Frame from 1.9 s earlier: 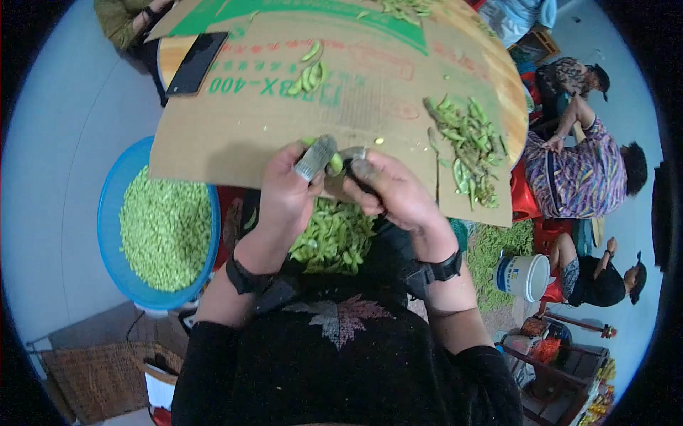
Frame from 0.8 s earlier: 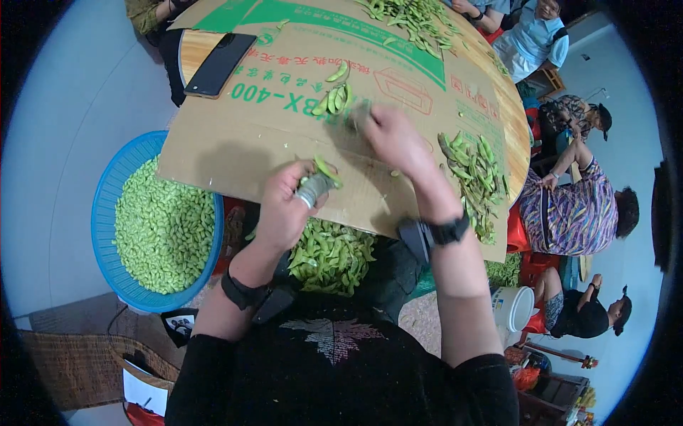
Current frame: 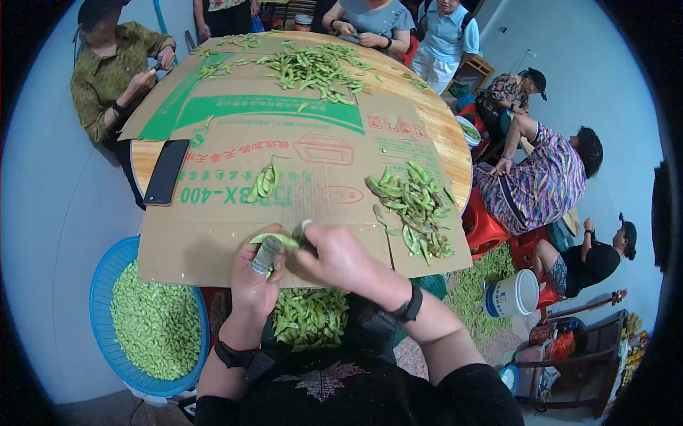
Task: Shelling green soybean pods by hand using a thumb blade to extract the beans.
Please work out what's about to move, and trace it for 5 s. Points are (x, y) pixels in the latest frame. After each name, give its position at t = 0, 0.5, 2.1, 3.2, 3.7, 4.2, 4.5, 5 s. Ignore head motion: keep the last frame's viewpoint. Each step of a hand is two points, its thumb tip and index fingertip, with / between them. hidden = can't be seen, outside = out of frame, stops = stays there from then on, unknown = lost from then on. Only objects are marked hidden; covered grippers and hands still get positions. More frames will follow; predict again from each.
small black-handled blade: (304, 241) (311, 267) (323, 223) (338, 212) (323, 230) (314, 245) (312, 240) (308, 231)
green soybean pod: (277, 239) (284, 256) (310, 243) (318, 234) (307, 252) (309, 291) hidden hidden
handful of shelled beans: hidden hidden hidden (290, 248) (294, 267) hidden hidden hidden
left hand: (271, 246)/(275, 230) (275, 257)/(277, 247) (305, 257)/(312, 222) (310, 253)/(301, 239) (308, 273)/(314, 260) (211, 280)/(213, 267) (141, 304)/(139, 291) (267, 263)/(267, 241)
right hand: (301, 251)/(311, 241) (310, 259)/(297, 266) (312, 230)/(308, 228) (323, 215)/(324, 208) (316, 233)/(315, 220) (307, 240)/(304, 234) (278, 177)/(269, 163) (295, 237)/(299, 242)

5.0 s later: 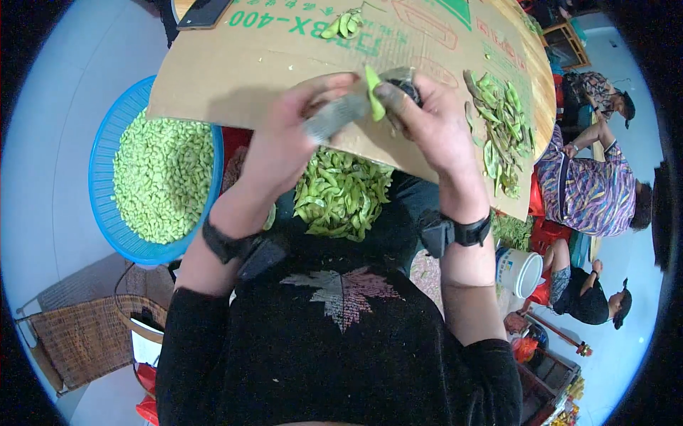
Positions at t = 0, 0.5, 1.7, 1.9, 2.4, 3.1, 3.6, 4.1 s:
small black-handled blade: (402, 89) (399, 136) (375, 22) (406, 29) (392, 126) (387, 146) (395, 139) (402, 132)
green soybean pod: hidden hidden hidden (390, 26) (371, 109) (375, 133) (389, 111) (379, 122)
left hand: (336, 109)/(343, 82) (357, 98)/(361, 79) (360, 172)/(395, 161) (363, 115)/(374, 92) (365, 95)/(365, 90) (374, 119)/(378, 116) (377, 125)/(383, 107) (362, 126)/(372, 104)
right hand: (384, 90)/(382, 99) (404, 113)/(380, 127) (363, 29)/(378, 28) (397, 35)/(398, 37) (391, 118)/(384, 134) (388, 132)/(371, 131) (394, 127)/(384, 129) (394, 133)/(397, 135)

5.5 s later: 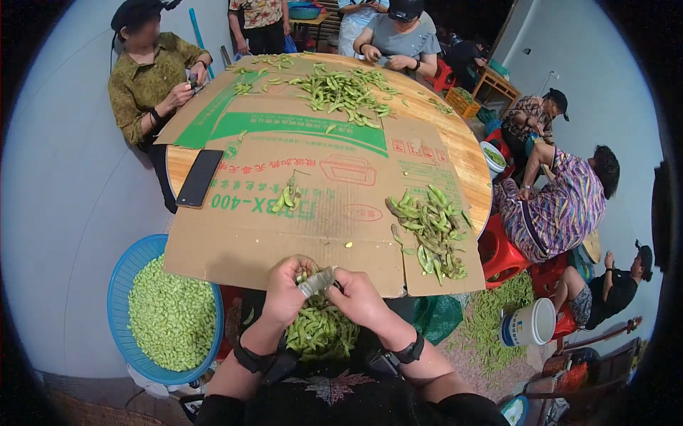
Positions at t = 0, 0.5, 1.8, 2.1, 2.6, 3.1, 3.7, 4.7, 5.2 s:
small black-handled blade: (337, 284) hidden (331, 275) (324, 280) (329, 273) (334, 267) (312, 255) (328, 276) (341, 264)
green soybean pod: hidden hidden (308, 264) (312, 280) (308, 267) (316, 284) hidden hidden hidden
green soybean pod: hidden hidden (277, 204) (277, 204) (277, 204) (277, 204) (277, 204) (311, 263) (312, 283)
left hand: (320, 277)/(315, 269) (293, 281)/(300, 270) (297, 260)/(303, 254) (303, 270)/(308, 274) (313, 273)/(311, 260) (320, 290)/(309, 247) (252, 263)/(250, 253) (294, 255)/(297, 249) (305, 271)/(309, 278)
right hand: (328, 282)/(323, 286) (322, 288)/(319, 291) (328, 263)/(315, 271) (323, 278)/(316, 287) (325, 272)/(318, 277) (321, 271)/(318, 256) (303, 254)/(303, 250) (325, 264)/(316, 275) (322, 281)/(315, 289)

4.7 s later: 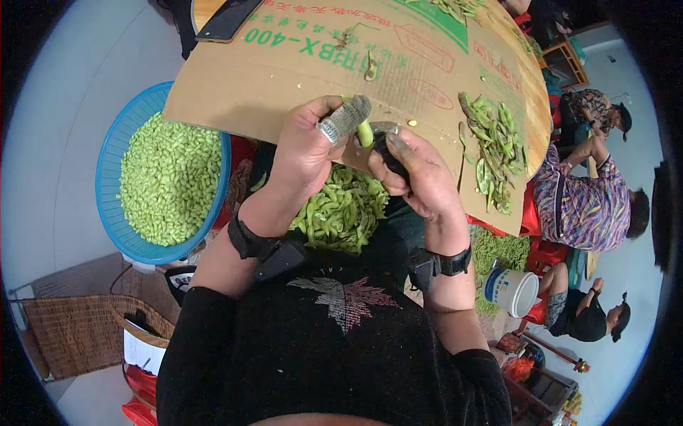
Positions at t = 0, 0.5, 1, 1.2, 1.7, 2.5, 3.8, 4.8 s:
small black-handled blade: (388, 152) (405, 143) (419, 135) (423, 132) (403, 136) (364, 43) hidden (409, 24)
green soybean pod: (364, 130) (358, 155) (360, 121) (357, 128) (367, 153) hidden hidden hidden
handful of shelled beans: hidden hidden hidden (345, 135) (341, 153) hidden hidden hidden
bunch of green soybean pods: hidden hidden hidden hidden hidden hidden outside (390, 27)
left hand: (352, 113)/(356, 106) (357, 137)/(359, 147) (366, 133)/(370, 118) (366, 142)/(369, 105) (368, 166)/(384, 128) (148, 161)/(143, 146) outside (381, 33)/(386, 13)
right hand: (391, 136)/(372, 147) (373, 157)/(362, 165) (388, 137)/(376, 135) (405, 130)/(407, 115) (387, 145)/(384, 123) (368, 45)/(365, 38) (464, 1)/(468, 5) (395, 19)/(402, 18)

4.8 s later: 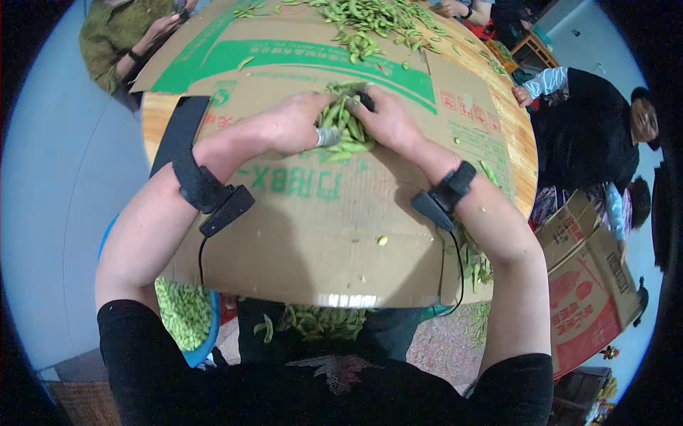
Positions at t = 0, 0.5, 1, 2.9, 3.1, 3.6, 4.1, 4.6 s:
small black-handled blade: (366, 102) hidden hidden hidden (342, 302) (344, 269) (345, 238) (346, 211)
bunch of green soybean pods: (344, 122) (329, 156) stops
green soybean pod: hidden hidden hidden (312, 297) (323, 297) (333, 309) (328, 278) hidden
left hand: (335, 133)/(337, 100) (271, 74)/(262, 66) (268, 228)/(288, 192) (287, 291)/(290, 287) (308, 284)/(299, 279) (315, 288)/(325, 280) (317, 273)/(323, 247) (315, 292)/(323, 263)
right hand: (349, 103)/(358, 95) (400, 116)/(411, 113) (373, 47)/(385, 48) (329, 297)/(323, 307) (345, 298)/(330, 304) (348, 298)/(335, 301) (345, 268)/(336, 274) (345, 219)/(349, 213)

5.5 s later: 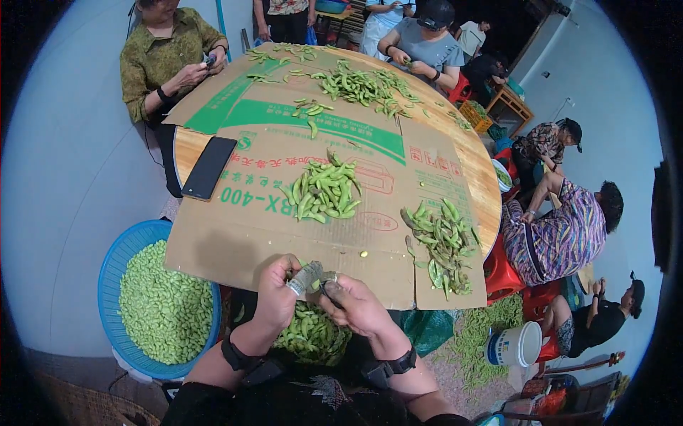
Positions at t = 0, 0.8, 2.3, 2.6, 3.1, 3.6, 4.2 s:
small black-handled blade: (330, 292) (333, 230) hidden hidden hidden (350, 268) (359, 267)
green soybean pod: (314, 281) (298, 261) hidden hidden hidden hidden hidden
green soybean pod: hidden hidden (321, 247) (325, 258) (321, 256) (329, 280) (333, 276)
left hand: (310, 273)/(300, 274) (293, 272)/(304, 258) (323, 252)/(327, 252) (329, 262)/(331, 260) (331, 271)/(336, 252) (338, 290)/(335, 243) (338, 287)/(343, 251)
right hand: (329, 284)/(315, 291) (322, 234)/(327, 234) (338, 265)/(333, 278) (337, 269)/(328, 272) (343, 271)/(333, 272) (335, 273)/(336, 261) (342, 269)/(343, 260)

